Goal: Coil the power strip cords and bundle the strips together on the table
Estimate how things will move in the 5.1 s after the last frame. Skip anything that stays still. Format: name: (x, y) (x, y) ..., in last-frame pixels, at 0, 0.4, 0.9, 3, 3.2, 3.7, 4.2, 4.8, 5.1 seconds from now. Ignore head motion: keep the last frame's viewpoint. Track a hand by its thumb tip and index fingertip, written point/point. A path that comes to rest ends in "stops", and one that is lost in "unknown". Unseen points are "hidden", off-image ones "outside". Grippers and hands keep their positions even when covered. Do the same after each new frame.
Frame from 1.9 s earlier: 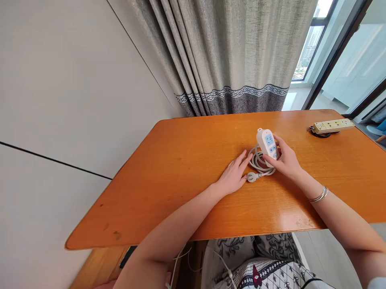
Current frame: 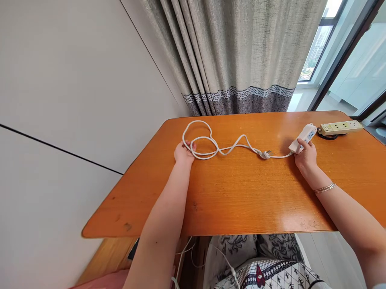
white power strip with white cord: (303, 138) (302, 139) (301, 137) (371, 147) (366, 149) (351, 153) stops
yellowish power strip with black cord: (341, 127) (341, 127) (341, 127) (341, 127) (341, 127) (341, 127) (346, 135) (317, 144) (311, 144)
left hand: (184, 141)/(185, 142) (187, 136)/(185, 132) (226, 155)/(228, 149) (183, 141)/(184, 136) (192, 141)/(196, 139) (216, 147)/(220, 148) (224, 148)/(228, 149) (251, 170)/(257, 156) (252, 169)/(257, 157)
right hand: (298, 139)/(305, 138) (298, 139)/(304, 138) (296, 139)/(303, 138) (349, 144)/(367, 139) (343, 142)/(354, 138) (316, 143)/(323, 141) (322, 135)/(324, 136) (267, 158)/(262, 153) (266, 162)/(259, 161)

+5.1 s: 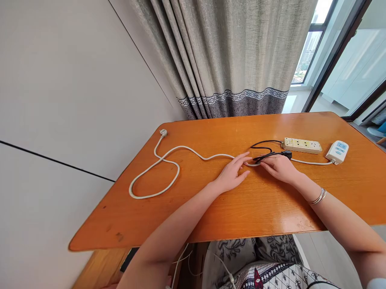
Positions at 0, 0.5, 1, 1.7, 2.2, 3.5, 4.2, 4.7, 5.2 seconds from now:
white power strip with white cord: (338, 152) (338, 152) (338, 152) (338, 152) (338, 152) (338, 152) (354, 159) (286, 190) (243, 187)
yellowish power strip with black cord: (303, 145) (304, 146) (301, 144) (332, 124) (329, 138) (335, 142) (341, 144) (280, 162) (260, 161)
left hand: (248, 172)/(253, 159) (249, 162)/(253, 159) (242, 159)/(240, 159) (155, 132)/(174, 140) (177, 143)/(172, 139) (228, 162)/(228, 147) (225, 142)/(224, 142) (255, 159)/(264, 136) (245, 157)/(240, 163)
right hand: (261, 164)/(255, 163) (263, 171)/(254, 172) (291, 149)/(292, 137) (321, 132)/(339, 120) (328, 142)/(326, 133) (247, 165)/(236, 141) (245, 99)/(246, 93) outside outside

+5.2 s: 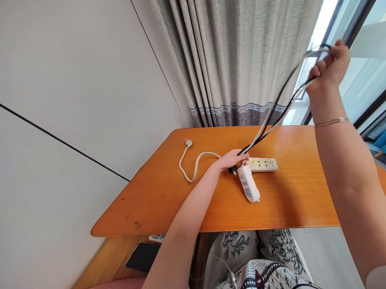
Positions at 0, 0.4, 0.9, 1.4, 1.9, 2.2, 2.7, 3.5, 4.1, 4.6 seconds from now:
white power strip with white cord: (249, 183) (249, 166) (243, 144) (234, 146) (239, 145) (247, 153) (251, 161) (250, 160) (248, 162) (248, 162)
yellowish power strip with black cord: (263, 165) (252, 156) (232, 157) (230, 159) (233, 158) hidden hidden hidden hidden hidden
left hand: (252, 157)/(247, 162) (240, 137)/(239, 144) (227, 120)/(226, 125) (214, 117)/(220, 126) (233, 119)/(234, 131) (249, 129)/(250, 141) unknown
right hand: (329, 51)/(337, 48) (298, 122)/(299, 122) (275, 138)/(275, 137) (287, 128)/(284, 128) (261, 146)/(262, 152) (256, 156)/(255, 163) (265, 126)/(258, 133) (258, 144)/(255, 118) (259, 144)/(255, 119) (260, 138)/(251, 132)

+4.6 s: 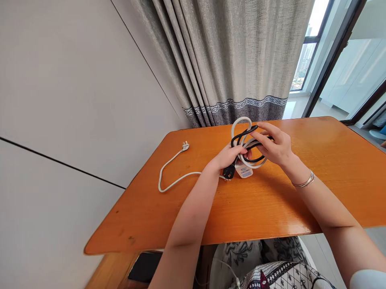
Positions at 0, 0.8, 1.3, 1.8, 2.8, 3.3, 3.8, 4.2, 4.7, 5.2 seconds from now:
white power strip with white cord: (244, 169) (244, 170) (245, 167) (249, 172) (255, 175) (262, 173) (262, 174) (268, 176) (265, 175) (270, 173)
left hand: (247, 152)/(248, 159) (245, 159)/(246, 161) (249, 152)/(245, 151) (254, 154)/(257, 150) (253, 152)/(255, 149) (258, 150)/(255, 153) (256, 151)/(253, 156) (243, 135)/(249, 138) (249, 142)/(247, 130) (264, 170)/(250, 119)
right hand: (257, 139)/(246, 133) (254, 143)/(248, 142) (260, 143)/(256, 141) (259, 145)/(255, 141) (254, 140)/(249, 136) (256, 138)/(255, 135) (255, 138)/(248, 129) (256, 140)/(245, 135) (254, 134)/(256, 137) (263, 131)/(265, 135)

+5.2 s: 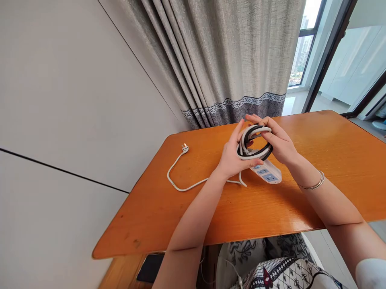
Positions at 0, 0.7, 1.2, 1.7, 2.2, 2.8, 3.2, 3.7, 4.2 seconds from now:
white power strip with white cord: (267, 171) (262, 183) (259, 179) (260, 177) (283, 151) (291, 149) (268, 201) (256, 190) (269, 167)
yellowish power strip with black cord: hidden hidden hidden hidden hidden (303, 146) (255, 178) (265, 186) (281, 159)
left hand: (261, 168)/(246, 118) (257, 174)/(255, 133) (263, 162)/(257, 135) (271, 160)/(259, 139) (243, 174)/(246, 153) (216, 136)/(213, 139) (229, 127)/(220, 123) (253, 157)/(246, 128) (268, 172)/(258, 129)
right hand: (257, 129)/(261, 133) (260, 131)/(259, 136) (258, 131)/(260, 137) (262, 128)/(267, 133) (342, 92)/(335, 96) (363, 91)/(352, 98) (273, 130)/(270, 136) (268, 125)/(268, 132) (317, 97)/(309, 106)

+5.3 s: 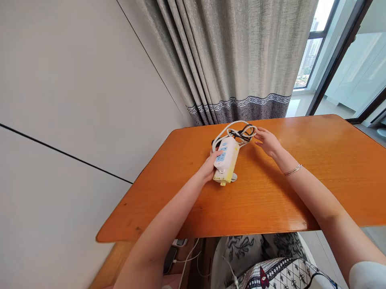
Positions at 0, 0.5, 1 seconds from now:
white power strip with white cord: (225, 154) (193, 158) (162, 162)
yellowish power strip with black cord: (226, 173) (194, 172) (165, 171)
right hand: (254, 131)/(256, 128) (245, 148)/(247, 147) (244, 152)/(244, 150)

